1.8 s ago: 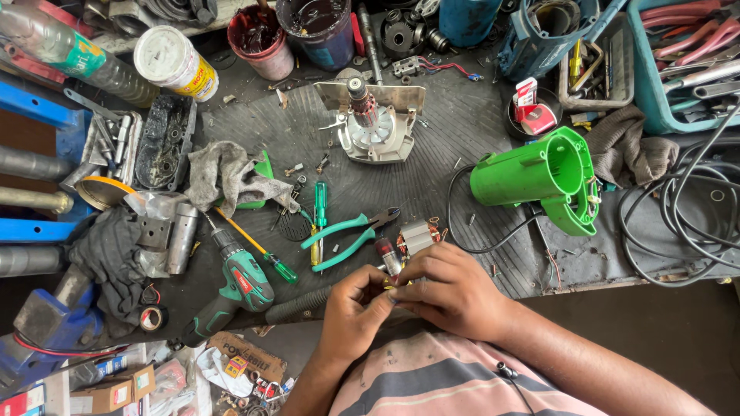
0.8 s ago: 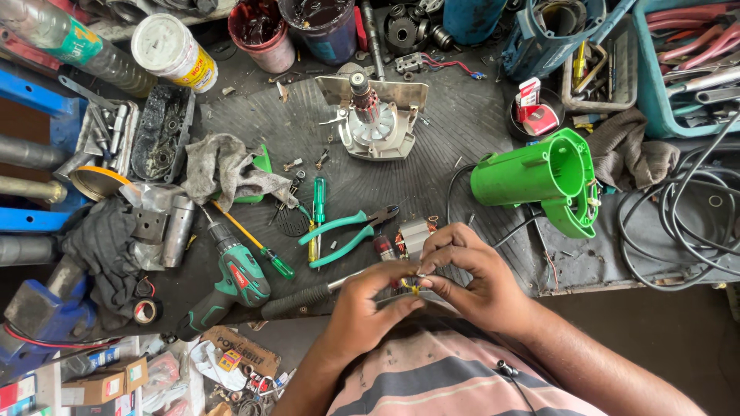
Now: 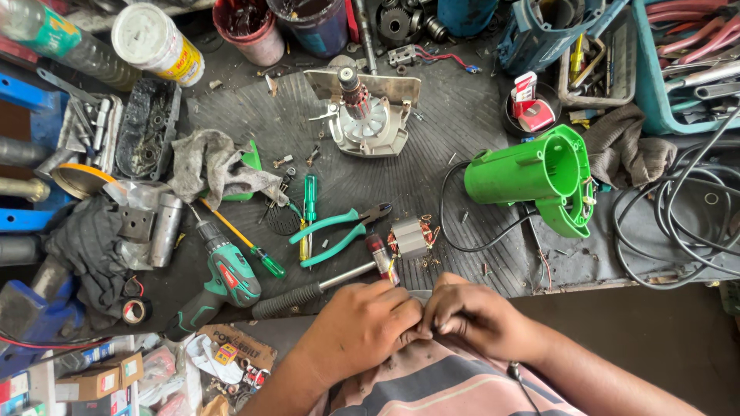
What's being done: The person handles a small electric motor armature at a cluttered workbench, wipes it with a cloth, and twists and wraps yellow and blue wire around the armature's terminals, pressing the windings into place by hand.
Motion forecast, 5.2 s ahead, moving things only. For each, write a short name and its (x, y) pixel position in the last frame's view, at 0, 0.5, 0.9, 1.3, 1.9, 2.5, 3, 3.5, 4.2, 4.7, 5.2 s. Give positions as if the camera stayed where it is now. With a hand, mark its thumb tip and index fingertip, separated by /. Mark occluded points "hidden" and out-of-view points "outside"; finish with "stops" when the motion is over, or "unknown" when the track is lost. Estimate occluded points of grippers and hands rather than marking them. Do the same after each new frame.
yellow and blue lead wires: (401, 297) (401, 302) (374, 309) (365, 312) (365, 321) (394, 327) (398, 295) (400, 271) (385, 289) (384, 277) (384, 257)
left hand: (420, 337)/(407, 321) (391, 329)/(371, 327) (342, 325)/(329, 323) (336, 316)/(349, 301) (366, 349)/(354, 331) (380, 341)/(379, 311) (413, 280)/(410, 268) (394, 261)/(396, 253) (351, 269)/(357, 274) (346, 281)/(340, 286) (362, 276)/(358, 248)
right hand: (442, 329)/(447, 325) (437, 303)/(448, 304) (429, 313)/(438, 318) (415, 356)/(398, 355) (383, 365)/(402, 336) (391, 337)/(394, 316) (415, 307)/(424, 298) (410, 297)/(405, 283) (408, 296)/(422, 294) (443, 248)/(446, 262) (390, 274)/(382, 255)

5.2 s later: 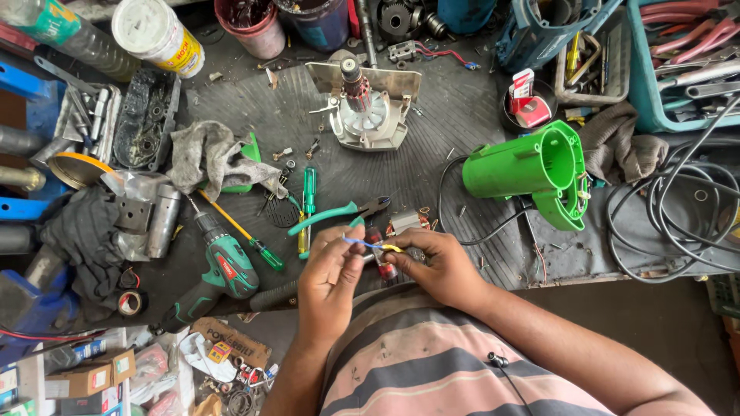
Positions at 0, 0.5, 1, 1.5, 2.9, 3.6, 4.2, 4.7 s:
yellow and blue lead wires: (384, 246) (386, 268) (371, 269) (369, 266) (376, 261) (384, 268) (366, 259) (366, 252)
left hand: (363, 263)/(360, 236) (347, 275)/(353, 271) (331, 291)/(336, 282) (348, 262)/(356, 257) (342, 265)/(351, 261) (339, 283)/(343, 284) (321, 267)/(329, 259) (368, 263)/(315, 211)
right hand: (389, 263)/(382, 245) (401, 255)/(398, 264) (427, 215)/(438, 207) (385, 277)/(389, 266) (388, 276)/(389, 261) (407, 243)/(404, 236) (411, 251)/(383, 236) (379, 268)/(373, 254)

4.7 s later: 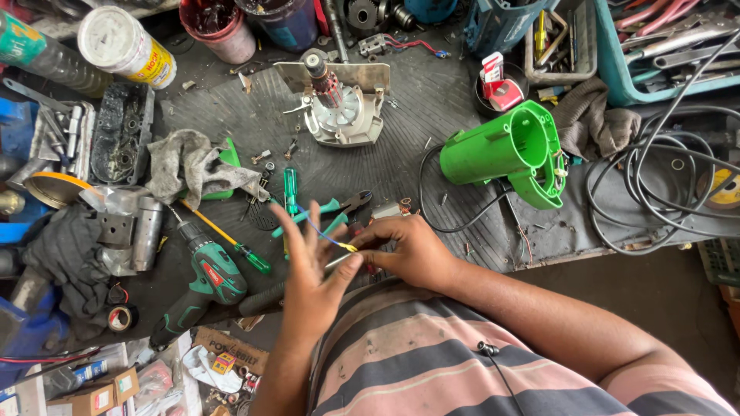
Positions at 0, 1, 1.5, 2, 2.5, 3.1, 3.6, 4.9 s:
yellow and blue lead wires: (347, 246) (331, 286) (321, 293) (303, 286) (318, 309) (299, 306) (303, 327) (370, 298)
left hand: (349, 256)/(291, 209) (331, 295)/(328, 297) (312, 302)/(315, 305) (259, 289)/(286, 287) (276, 333)/(280, 331) (228, 322)/(234, 318) (263, 370)/(282, 360) (357, 291)/(344, 300)
right hand: (361, 261)/(354, 247) (350, 289)/(346, 278) (344, 285)/(341, 279) (349, 302)/(335, 290) (361, 294)/(354, 283) (360, 299)/(352, 291) (340, 334)/(317, 302) (381, 331)/(371, 285)

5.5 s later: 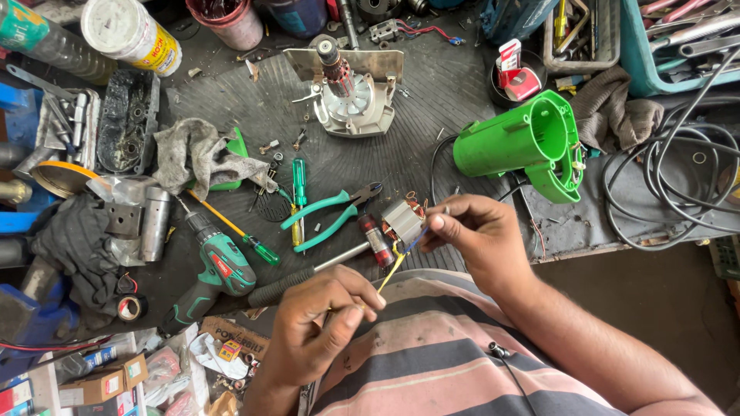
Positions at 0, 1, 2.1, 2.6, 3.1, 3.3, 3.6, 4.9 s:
yellow and blue lead wires: (398, 257) (384, 265) (371, 237) (359, 234) (365, 240) (357, 254) (355, 274) (327, 282)
left hand: (359, 307)/(354, 318) (303, 264)/(307, 285) (373, 239)/(378, 232) (351, 235)/(358, 225) (361, 255)/(354, 217) (346, 263)/(329, 216) (325, 294)/(309, 286) (273, 283)/(269, 279)
right hand: (437, 220)/(432, 220) (451, 214)/(455, 224) (400, 268)/(395, 228) (396, 254)/(393, 238) (391, 261)/(388, 247) (392, 258)/(392, 244) (383, 276)/(374, 254) (368, 290)/(360, 277)

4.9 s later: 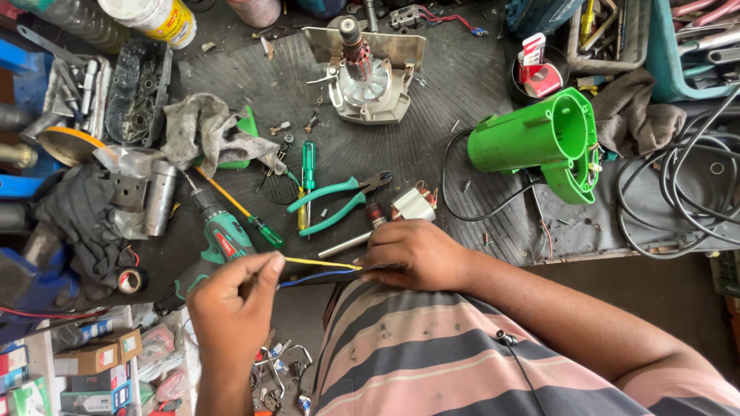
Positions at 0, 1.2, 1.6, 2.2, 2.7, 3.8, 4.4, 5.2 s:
yellow and blue lead wires: (333, 267) (371, 272) (374, 272) (394, 305) (385, 306) (405, 304) (430, 279) (384, 325)
left hand: (278, 265)/(274, 260) (345, 250)/(353, 247) (360, 287)/(356, 289) (339, 289)/(354, 282) (374, 309)/(368, 297) (379, 297)/(415, 311) (368, 317)/(370, 314) (411, 308)/(411, 282)
right hand: (373, 279)/(366, 265) (382, 283)/(395, 269) (384, 279)/(397, 261) (382, 324)/(375, 323) (393, 333)/(394, 344) (399, 341)/(394, 368) (455, 306)/(433, 321) (375, 334)/(374, 318)

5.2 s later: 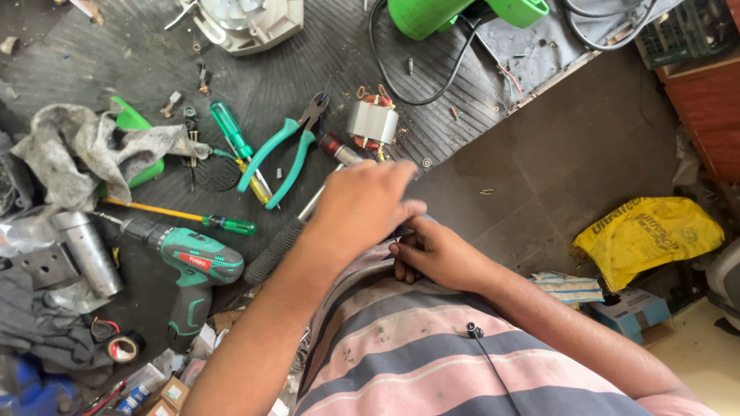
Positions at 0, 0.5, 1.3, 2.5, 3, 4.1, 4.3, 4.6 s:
yellow and blue lead wires: (399, 235) (393, 221) (384, 200) (396, 175) (411, 165) (421, 178) (425, 179) (410, 168)
left hand: (417, 203)/(404, 180) (412, 199)/(403, 180) (347, 228)/(349, 204) (370, 192)/(361, 189) (342, 228)/(334, 222) (405, 161)/(404, 161) (416, 156)/(410, 161) (415, 191)/(405, 195)
right hand: (394, 247)/(385, 235) (394, 243)/(387, 217) (396, 237)/(387, 223) (434, 170)/(437, 182) (448, 163)/(427, 176) (438, 184)/(430, 193) (436, 182)/(430, 186) (429, 178)/(425, 183)

